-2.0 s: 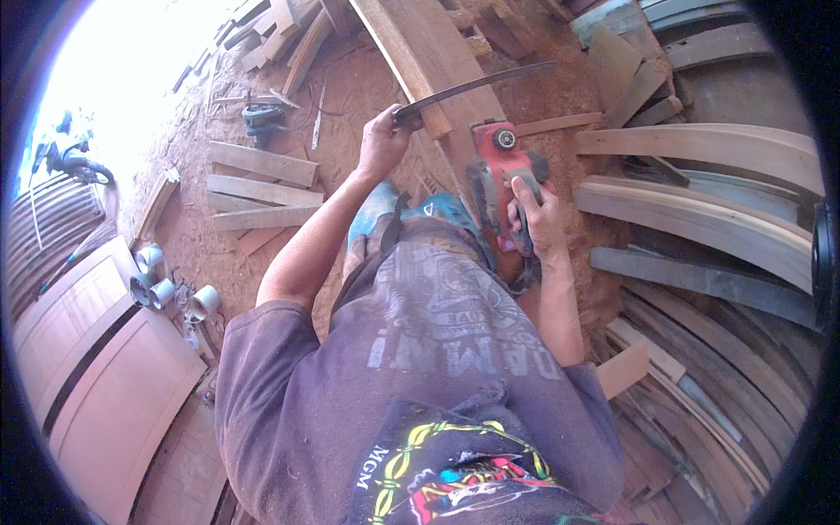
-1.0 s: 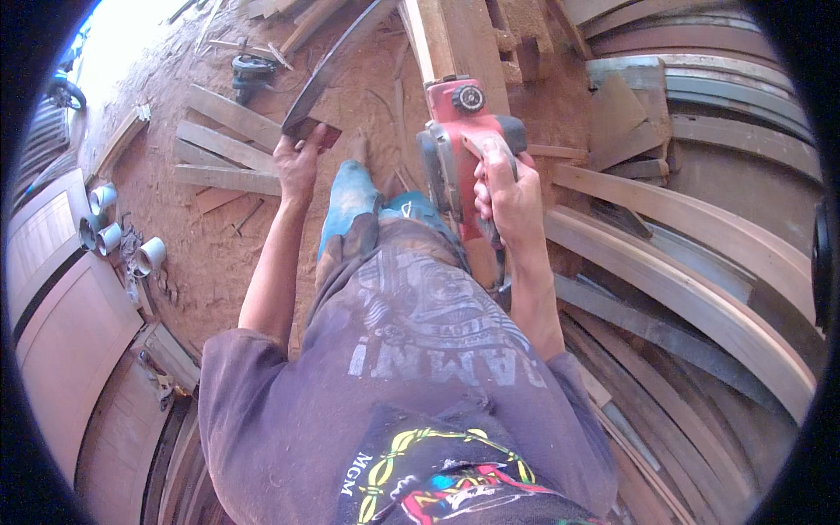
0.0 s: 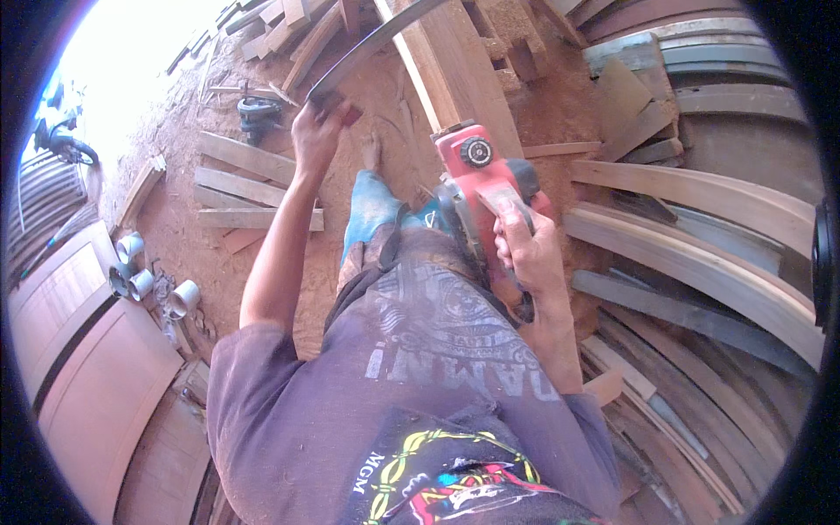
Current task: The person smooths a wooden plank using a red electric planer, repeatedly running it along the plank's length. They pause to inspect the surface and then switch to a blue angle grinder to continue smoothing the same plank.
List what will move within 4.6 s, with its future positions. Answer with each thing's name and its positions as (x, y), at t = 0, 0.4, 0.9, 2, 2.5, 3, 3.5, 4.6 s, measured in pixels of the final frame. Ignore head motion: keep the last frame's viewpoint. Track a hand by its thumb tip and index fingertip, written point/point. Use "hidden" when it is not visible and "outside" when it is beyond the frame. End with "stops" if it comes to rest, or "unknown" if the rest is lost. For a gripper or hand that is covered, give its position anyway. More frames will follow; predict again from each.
red electric planer: (486, 199) (485, 199) (466, 147) (463, 160) (437, 86) (407, 19) outside (436, 6)
metal try square with red handle: (352, 58) (426, 23) (364, 34) outside outside outside outside outside
left hand: (345, 103)/(338, 93) (396, 54)/(394, 39) (355, 77)/(350, 70) outside outside outside outside (337, 3)/outside
right hand: (504, 205)/(495, 231) (504, 212)/(497, 238) (484, 145)/(481, 180) (487, 180)/(477, 209) (455, 94)/(452, 130) (424, 20)/(423, 52) outside outside/(454, 37)

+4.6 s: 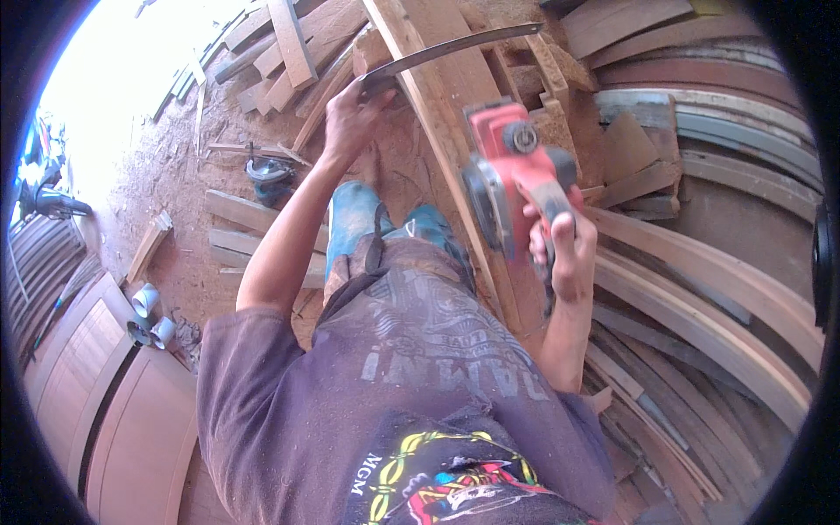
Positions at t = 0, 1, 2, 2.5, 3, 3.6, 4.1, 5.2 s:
red electric planer: (518, 186) (501, 234) (406, 32) outside (554, 188) (574, 345) (560, 356) (540, 357)
metal try square with red handle: (427, 55) outside (268, 35) (240, 83) (293, 110) (504, 246) (518, 232) (409, 230)
left hand: (384, 93)/(378, 80) (368, 9)/outside (279, 63)/(273, 60) (251, 128)/(247, 129) (304, 166)/(297, 159) (468, 272)/(465, 263) (483, 258)/(480, 247) (414, 275)/(404, 266)
right hand: (563, 212)/(526, 211) (531, 267)/(501, 268) (439, 15)/(434, 58) outside (616, 188)/(572, 191) (596, 339)/(573, 331) (573, 352)/(554, 341) (552, 339)/(540, 347)

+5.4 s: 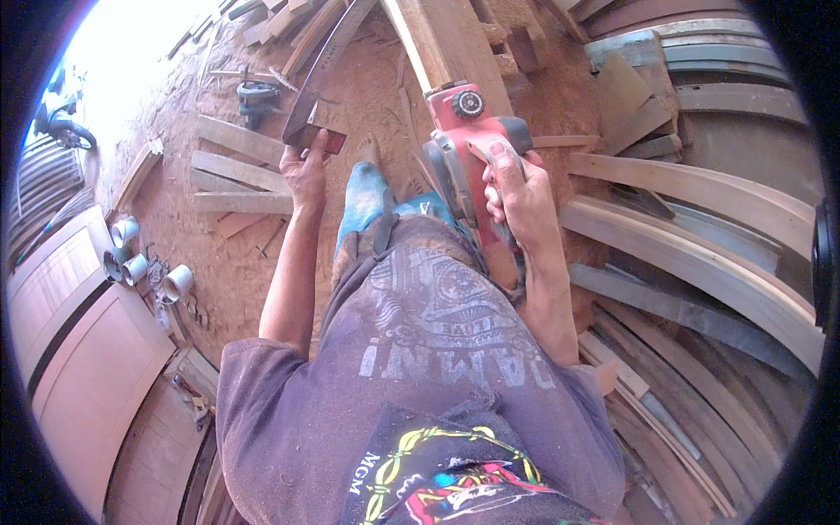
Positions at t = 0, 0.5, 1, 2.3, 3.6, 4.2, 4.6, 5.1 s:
red electric planer: (475, 160) (460, 135) (517, 143) (490, 225) (518, 240) stops
metal try square with red handle: (315, 81) (284, 123) (269, 124) (303, 77) (478, 118) (503, 97) (504, 88) outside
long narrow wooden plank: (417, 46) (417, 46) (417, 46) (417, 46) (405, 39) (398, 4) outside (406, 17)
left hand: (322, 133)/(314, 126) (301, 172)/(294, 168) (285, 166)/(279, 163) (300, 133)/(289, 128) (419, 166)/(419, 142) (424, 152)/(425, 120) (425, 145)/(425, 117) (380, 25)/(375, 10)
right hand: (496, 147)/(480, 173) (479, 95)/(461, 119) (560, 132)/(527, 149) (509, 299)/(518, 289) (436, 178)/(461, 164) (441, 164)/(474, 146) (440, 161)/(477, 139) (449, 173)/(474, 159)

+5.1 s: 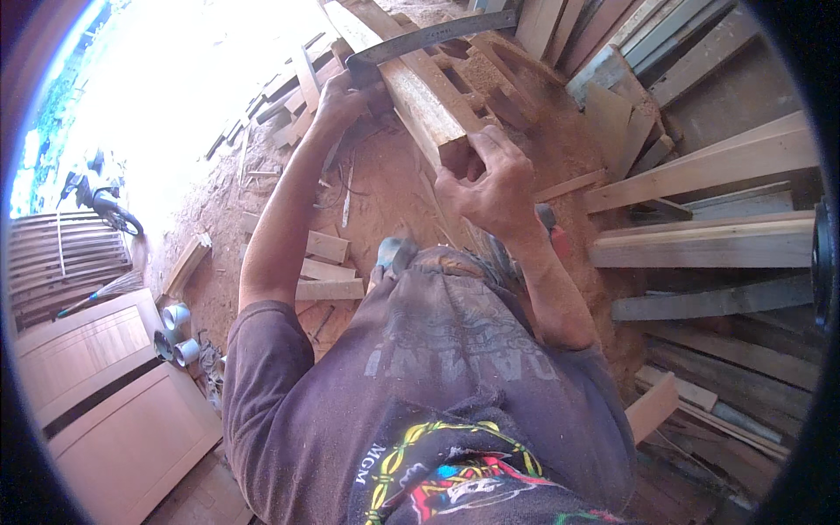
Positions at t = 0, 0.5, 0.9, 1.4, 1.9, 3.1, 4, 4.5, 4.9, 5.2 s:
metal try square with red handle: (413, 41) (401, 29) (405, 30) (384, 24) (306, 167) (310, 203) (323, 11) (433, 18) (321, 105) (322, 170)
long narrow wooden plank: (407, 81) (404, 87) (415, 88) (417, 87) (406, 22) (373, 26) (379, 34) (368, 28) (417, 119) (421, 129)
left hand: (382, 85)/(376, 75) (368, 72)/(366, 66) (370, 67)/(368, 61) (363, 53)/(360, 50) (321, 190)/(320, 190) (325, 227)/(321, 228) (307, 91)/(310, 83) (385, 90)/(379, 75) (324, 155)/(322, 147) (333, 182)/(329, 184)
right hand: (448, 165)/(463, 150) (448, 170)/(462, 148) (461, 174)/(476, 145) (470, 176)/(484, 144) (433, 21)/(455, 5) (383, 47)/(410, 17) (383, 63)/(411, 28) (399, 95)/(421, 56) (465, 209)/(482, 187) (472, 212)/(486, 196)

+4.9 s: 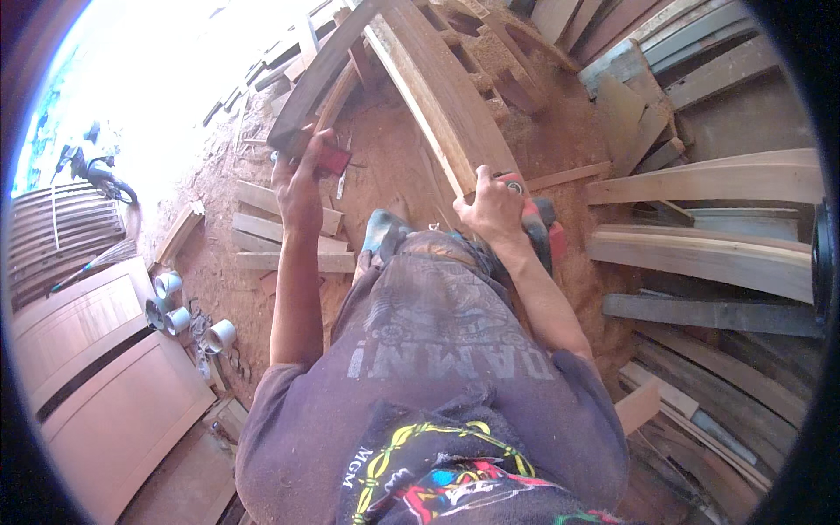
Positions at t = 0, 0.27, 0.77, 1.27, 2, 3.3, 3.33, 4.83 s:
red electric planer: (535, 223) (535, 223) (519, 219) (501, 225) (460, 149) (373, 9) (372, 10) (533, 245)
metal try square with red handle: (312, 85) (314, 150) (413, 164) (422, 173) (431, 176) (429, 152) (428, 150) (281, 75)
long narrow wooden plank: (417, 98) (423, 104) (429, 119) (433, 124) (412, 92) (406, 77) (405, 77) (420, 83)
left hand: (314, 140)/(312, 130) (324, 163)/(321, 164) (436, 160)/(441, 167) (444, 169)/(450, 179) (453, 179)/(456, 185) (449, 148)/(445, 163) (449, 147)/(444, 163) (264, 133)/(273, 110)
right hand: (461, 198)/(480, 177) (468, 202)/(484, 186) (536, 225)/(525, 241) (528, 234)/(522, 263) (483, 136)/(482, 174) outside outside (541, 248)/(545, 251)

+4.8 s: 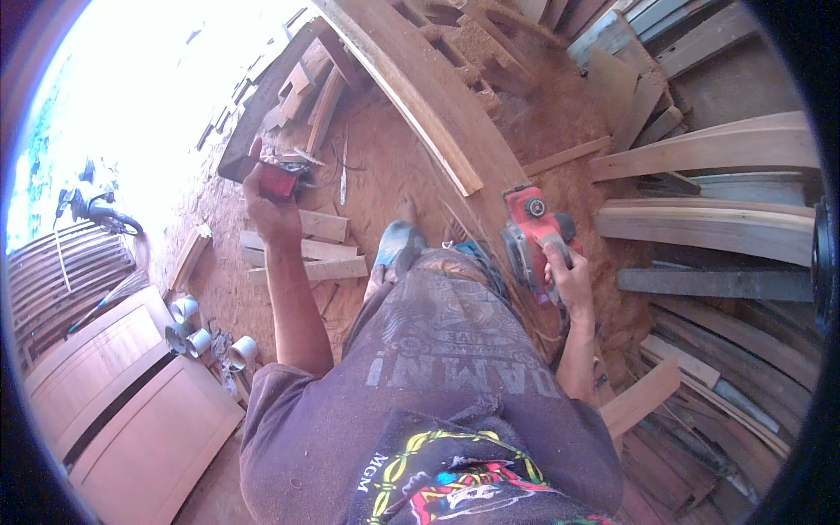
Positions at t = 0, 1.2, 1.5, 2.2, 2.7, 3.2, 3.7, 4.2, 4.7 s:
metal try square with red handle: (260, 105) (469, 104) (461, 92) (371, 8) outside (384, 0) outside (282, 139) (296, 165)
long narrow wooden plank: (404, 92) (393, 70) (382, 61) (388, 81) (369, 51) (383, 59) (387, 59) outside outside
left hand: (252, 167)/(258, 141) (430, 166)/(424, 147) (417, 162)/(411, 140) (343, 51)/(343, 48) (328, 24)/(326, 20) (346, 44)/(345, 40) (349, 38)/(348, 35) (299, 162)/(298, 163) (313, 187)/(312, 192)
right hand: (547, 246)/(550, 248) (442, 173)/(455, 154) (428, 168)/(450, 148) (440, 189)/(462, 164) (450, 193)/(468, 149) (453, 178)/(471, 137) (447, 154)/(469, 134) outside (377, 8)/outside

